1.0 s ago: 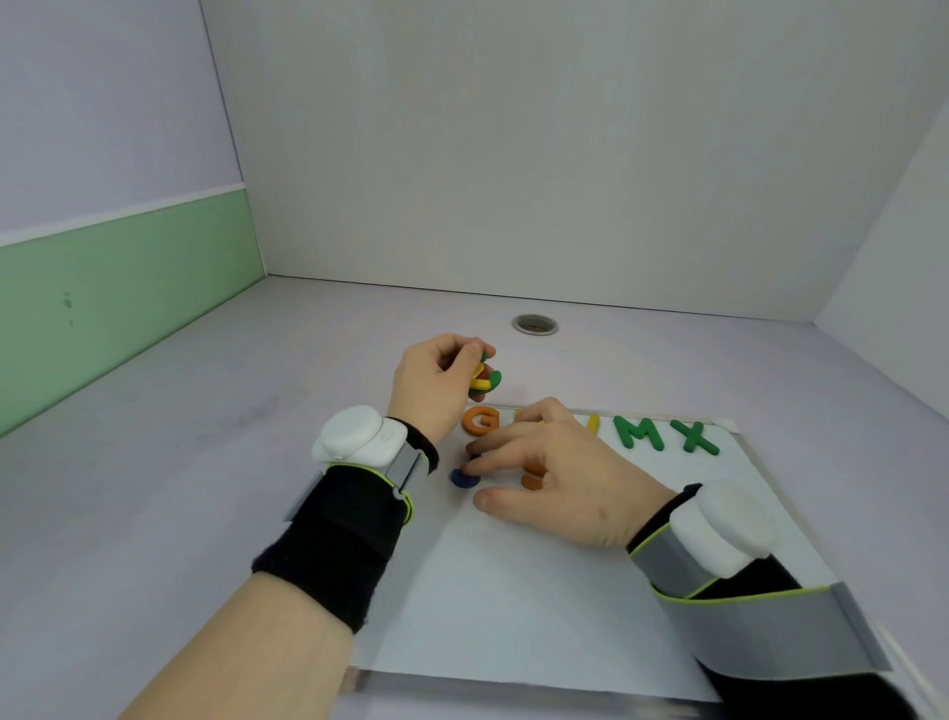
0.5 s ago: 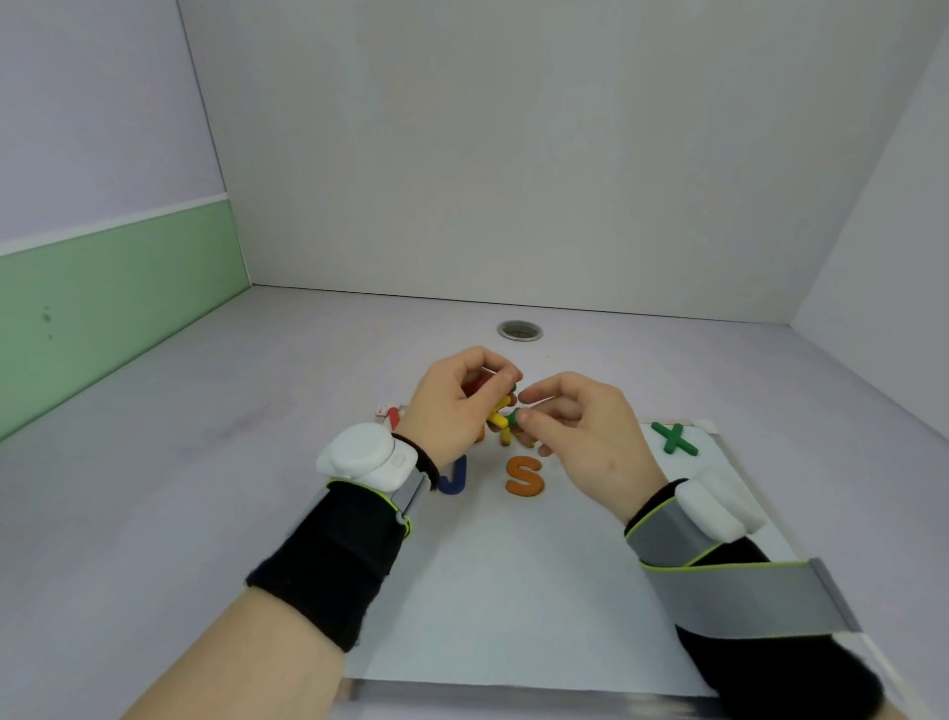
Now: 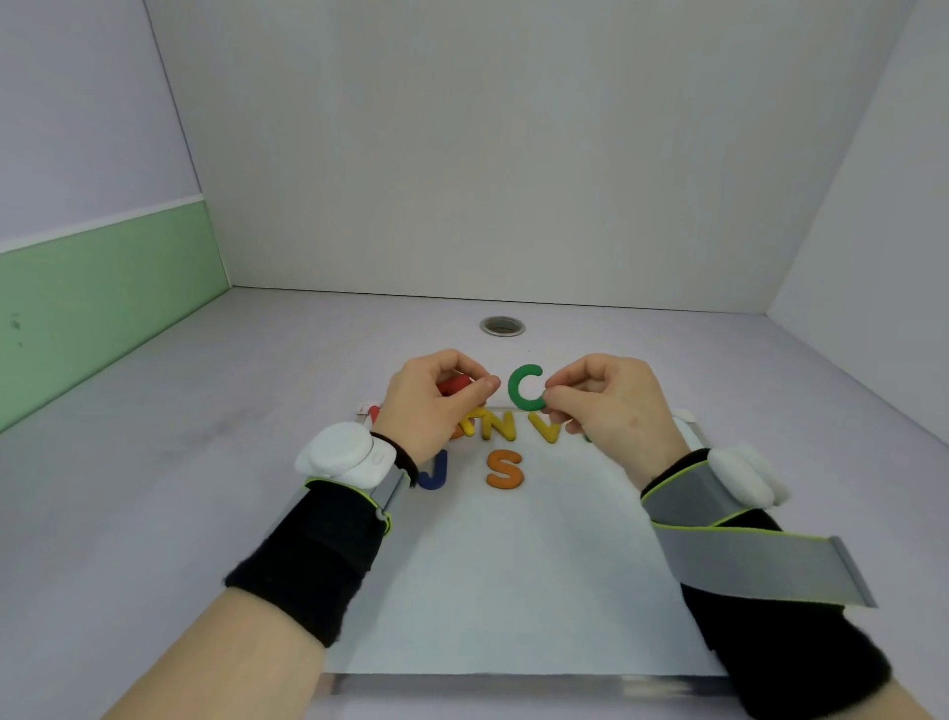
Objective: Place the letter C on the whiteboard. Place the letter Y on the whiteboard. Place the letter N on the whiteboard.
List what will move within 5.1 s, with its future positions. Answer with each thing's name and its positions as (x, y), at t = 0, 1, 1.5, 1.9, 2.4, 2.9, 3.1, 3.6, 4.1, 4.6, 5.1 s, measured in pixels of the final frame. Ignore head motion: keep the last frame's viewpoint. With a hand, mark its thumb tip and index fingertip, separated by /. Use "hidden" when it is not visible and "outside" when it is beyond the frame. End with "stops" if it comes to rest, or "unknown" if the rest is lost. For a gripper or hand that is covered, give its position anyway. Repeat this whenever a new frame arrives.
green letter C: (525, 387) (559, 475) stops
yellow letter Y: (466, 423) (471, 421) (472, 417) (537, 412) (626, 423) (621, 469) stops
red letter N: (455, 384) (459, 389) (457, 387) (523, 371) (593, 383) (574, 402) (577, 404) (606, 411) (622, 421) (694, 453) (685, 475)
left hand: (492, 374)/(489, 378) (496, 374)/(489, 384) (492, 372)/(490, 378) (557, 363)/(553, 371) (579, 348)/(596, 363) (550, 382)/(581, 382) (555, 384)/(582, 379) (593, 376)/(602, 380) (614, 385)/(624, 384) (603, 373)/(613, 380) (591, 392)/(616, 381)
right hand: (549, 395)/(547, 392) (558, 493)/(558, 446) (558, 487)/(550, 436) (562, 397)/(562, 400) (645, 410)/(640, 404) (616, 442)/(599, 444) (622, 439)/(603, 432) (629, 403)/(626, 397) (631, 408)/(638, 402) (693, 422)/(687, 436) (686, 443)/(667, 452)

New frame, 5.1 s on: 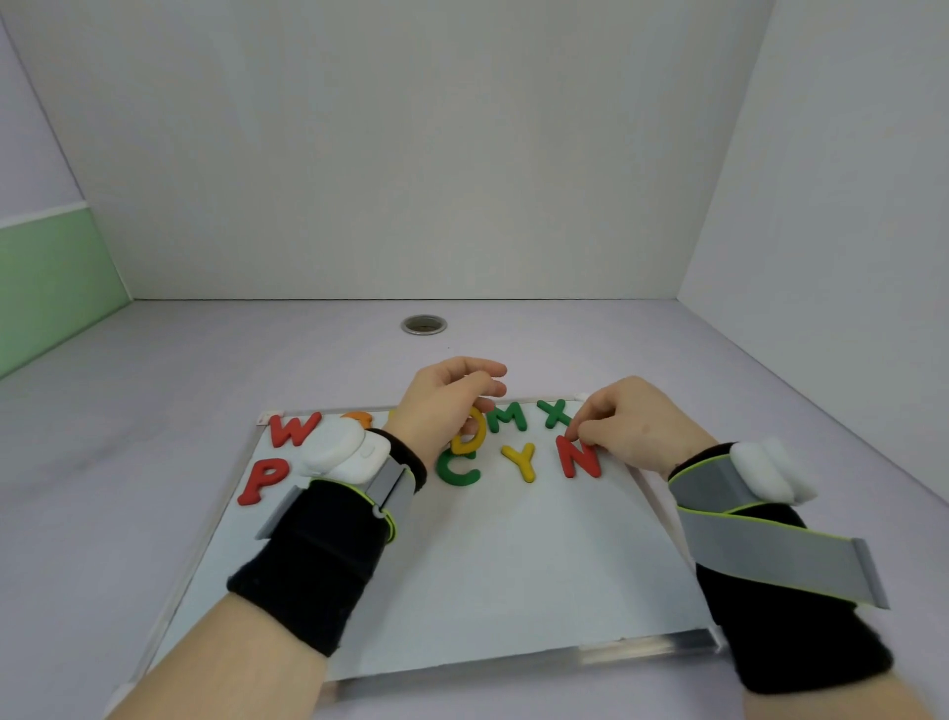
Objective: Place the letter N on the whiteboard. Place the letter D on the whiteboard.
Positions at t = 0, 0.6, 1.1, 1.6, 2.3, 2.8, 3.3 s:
yellow letter D: (469, 432) (492, 410) (487, 401) (384, 417) (221, 561) (218, 572) (219, 575)
left hand: (489, 384)/(510, 372) (497, 382)/(504, 331) (494, 361)/(505, 352) (406, 445)/(388, 397) (211, 485)/(218, 461) stops
right hand: (581, 426)/(566, 436) (513, 406)/(505, 410) (504, 405)/(495, 399) (405, 423)/(401, 407) (229, 550)/(238, 541) (187, 593)/(219, 528) (200, 583)/(230, 511)

